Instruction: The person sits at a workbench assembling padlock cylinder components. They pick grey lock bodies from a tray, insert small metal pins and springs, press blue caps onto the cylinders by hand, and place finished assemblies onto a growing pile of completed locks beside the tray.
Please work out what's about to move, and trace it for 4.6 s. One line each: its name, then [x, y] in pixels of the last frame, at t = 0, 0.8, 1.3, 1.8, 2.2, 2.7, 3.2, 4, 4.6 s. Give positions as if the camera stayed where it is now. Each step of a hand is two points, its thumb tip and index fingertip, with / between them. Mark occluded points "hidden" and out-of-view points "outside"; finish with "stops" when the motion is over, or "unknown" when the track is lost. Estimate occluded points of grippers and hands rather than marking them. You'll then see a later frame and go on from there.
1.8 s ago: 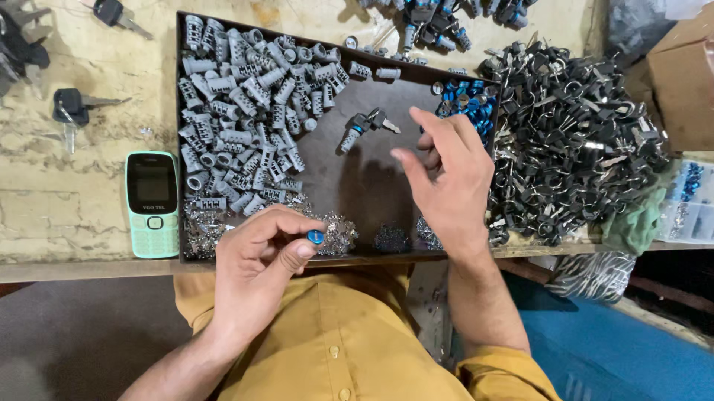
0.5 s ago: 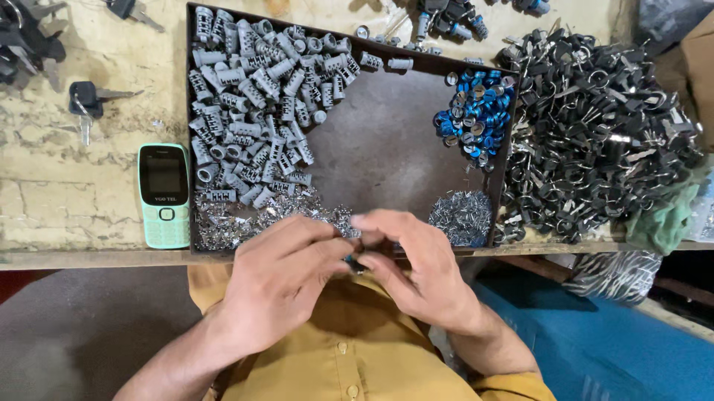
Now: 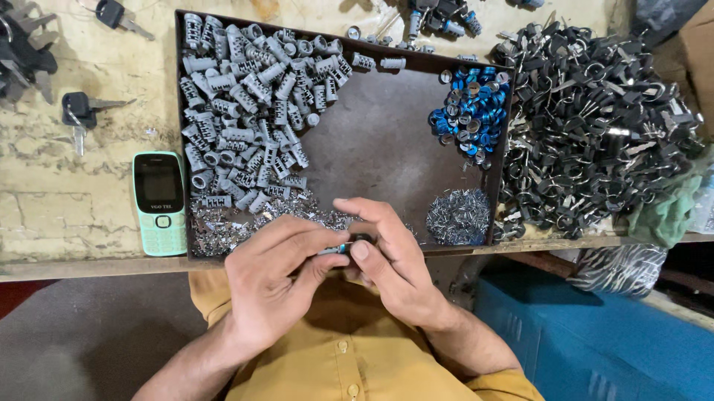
grey lock cylinder with blue cap: [336, 250] [345, 271] [325, 256] [349, 277] [336, 259] hidden hidden hidden hidden
black keys on a ring with a lock cylinder: [361, 244] [374, 279] [362, 267] [367, 284] [378, 256] hidden hidden hidden hidden
left hand: [339, 256]/[337, 234] [335, 270]/[353, 267] [332, 261]/[334, 244] [347, 290]/[348, 265] [328, 300]/[289, 235] [271, 251]/[251, 247] [249, 242]/[252, 241] [270, 239]/[264, 240] [309, 252]/[296, 240]
right hand: [364, 251]/[350, 215] [330, 297]/[355, 255] [356, 274]/[350, 239] [324, 347]/[335, 216] [353, 266]/[342, 237] [325, 258]/[320, 227] [312, 244]/[308, 237] [331, 228]/[323, 218] [333, 243]/[326, 235]

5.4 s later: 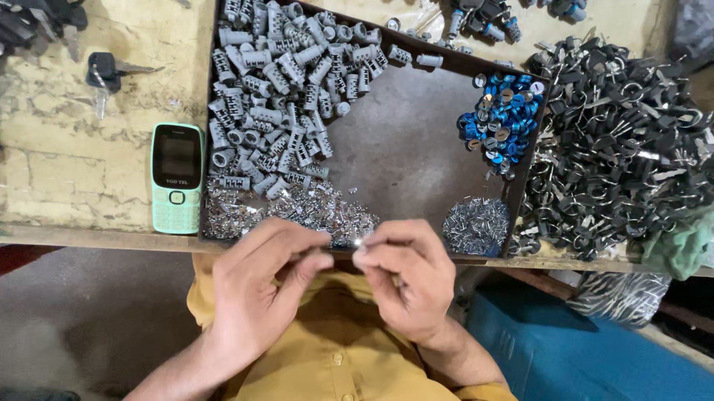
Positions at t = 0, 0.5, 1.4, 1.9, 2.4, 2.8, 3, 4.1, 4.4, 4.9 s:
small metal lock part: [358, 242] [388, 278] [367, 260] [366, 267] [380, 257] [379, 256] [374, 253] [387, 256] [388, 257] [397, 266]
left hand: [320, 258]/[318, 242] [376, 284]/[376, 273] [361, 262]/[353, 261] [361, 269]/[350, 266] [374, 259]/[369, 263] [368, 257]/[371, 263] [370, 256]/[365, 260] [382, 257]/[380, 256] [382, 257]/[379, 258] [391, 268]/[386, 268]
right hand: [363, 254]/[367, 251] [389, 280]/[397, 277] [458, 191]/[463, 180] [433, 199]/[433, 193] [386, 259]/[394, 255] [383, 252]/[394, 249] [383, 258]/[386, 249] [509, 232]/[513, 222] [504, 226]/[513, 222] [473, 234]/[479, 229]

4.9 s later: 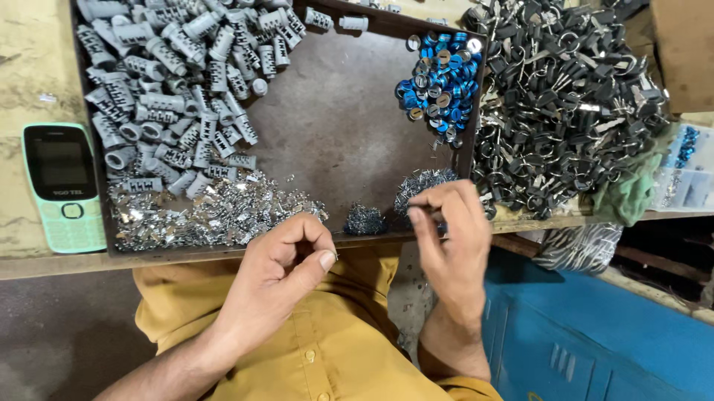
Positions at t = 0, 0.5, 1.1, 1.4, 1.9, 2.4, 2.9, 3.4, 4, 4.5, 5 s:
small metal lock part: [336, 256] [335, 255] [341, 256] [324, 253] [320, 254] [319, 249] [321, 254] [247, 258] [254, 246] [278, 257] hidden
grey lock cylinder: hidden hidden hidden hidden hidden hidden hidden hidden [270, 240] [289, 256] [294, 262]
left hand: [330, 258]/[324, 260] [329, 258]/[323, 260] [337, 252]/[332, 261] [313, 249]/[313, 259] [310, 252]/[313, 260] [311, 249]/[314, 254] [315, 254]/[309, 260] [241, 258]/[240, 262] [245, 250]/[243, 255] [273, 261]/[263, 265] [287, 262]/[269, 269]
right hand: [415, 211]/[421, 205] [450, 204]/[455, 196] [392, 247]/[389, 248] [327, 256]/[340, 252] [320, 258]/[333, 252] [321, 253]/[332, 247] [319, 255]/[337, 246] [213, 145]/[209, 117] [273, 239]/[265, 219] [282, 252]/[293, 238] [302, 249]/[300, 247]

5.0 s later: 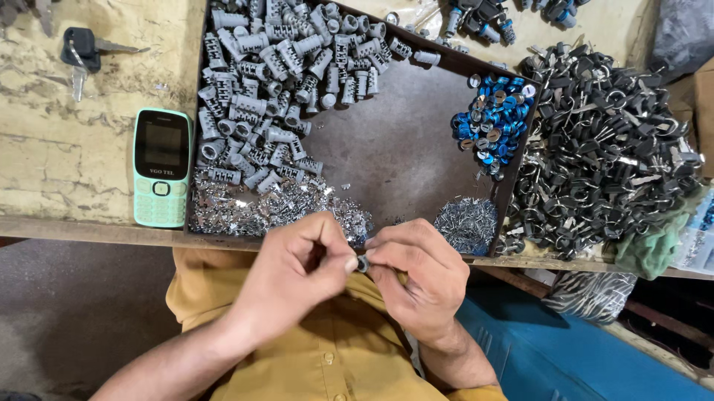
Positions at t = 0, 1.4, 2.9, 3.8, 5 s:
grey lock cylinder: [363, 264] hidden [358, 234] [361, 235] [345, 238]
blue lock cap: hidden [475, 169] [361, 237] [365, 237] [352, 240]
pair of black keys on a ring: hidden hidden hidden [566, 155] [381, 268]
left hand: [353, 263]/[337, 267] [345, 244]/[346, 234] [376, 240]/[378, 223] [377, 245]/[380, 228] [357, 249]/[364, 234]
right hand: [370, 253]/[375, 251] [485, 171]/[484, 158] [536, 189]/[557, 158] [559, 168]/[590, 151] [399, 266]/[397, 253]

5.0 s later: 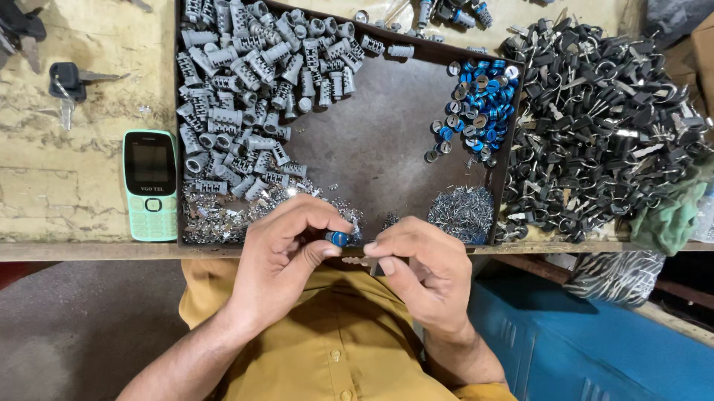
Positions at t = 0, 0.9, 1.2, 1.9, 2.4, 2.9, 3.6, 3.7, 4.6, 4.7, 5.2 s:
grey lock cylinder: [334, 237] [341, 242] [333, 237] [339, 134] stops
blue lock cap: [340, 238] [351, 242] [343, 236] [350, 130] stops
pair of black keys on a ring: [374, 264] [368, 245] [360, 239] [370, 125] stops
small metal lock part: hidden hidden hidden hidden hidden [355, 273] [344, 262] [345, 263] [346, 256] stops
left hand: [338, 246]/[343, 231] [344, 253]/[343, 221] [335, 247]/[333, 219] [257, 212]/[247, 202] [269, 220]/[259, 208] [350, 278]/[339, 275] [340, 265]/[328, 267] [339, 266]/[327, 267] [344, 258]/[337, 266] stops
right hand: [380, 260]/[376, 248] [368, 247]/[376, 214] [357, 258]/[360, 221] [349, 161]/[336, 146] [331, 187]/[328, 177] [353, 275]/[366, 269] [406, 200]/[408, 192] [406, 197]/[409, 192] [349, 259]/[356, 252] [350, 257]/[358, 253] [357, 259]/[360, 249]

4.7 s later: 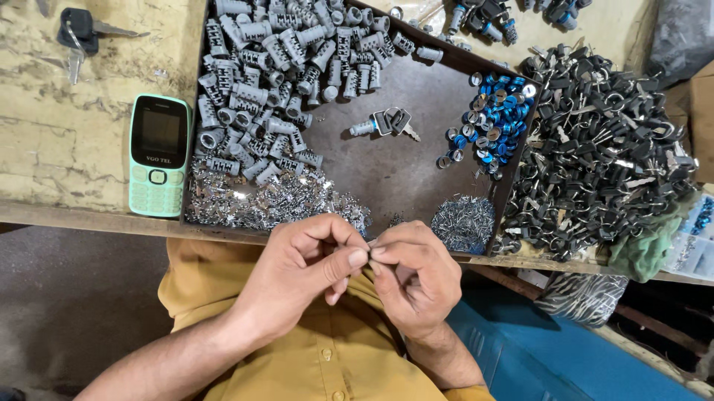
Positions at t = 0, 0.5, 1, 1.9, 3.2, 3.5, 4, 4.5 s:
small metal lock part: [369, 253] [365, 253] [369, 249] [377, 252] [378, 251] [377, 246] [373, 252] [312, 248]
left hand: [358, 257]/[358, 262] [358, 254]/[354, 258] [364, 251]/[360, 255] [374, 251]/[371, 254] [369, 246]/[367, 254] [366, 243]/[368, 249] [367, 255]/[364, 258] [309, 245]/[304, 254]
right hand: [371, 254]/[381, 250] [374, 257]/[378, 247] [378, 252]/[384, 242] [486, 230]/[497, 220] [382, 254]/[393, 248] [379, 249]/[395, 246] [366, 257]/[387, 249] [312, 162]/[310, 132]

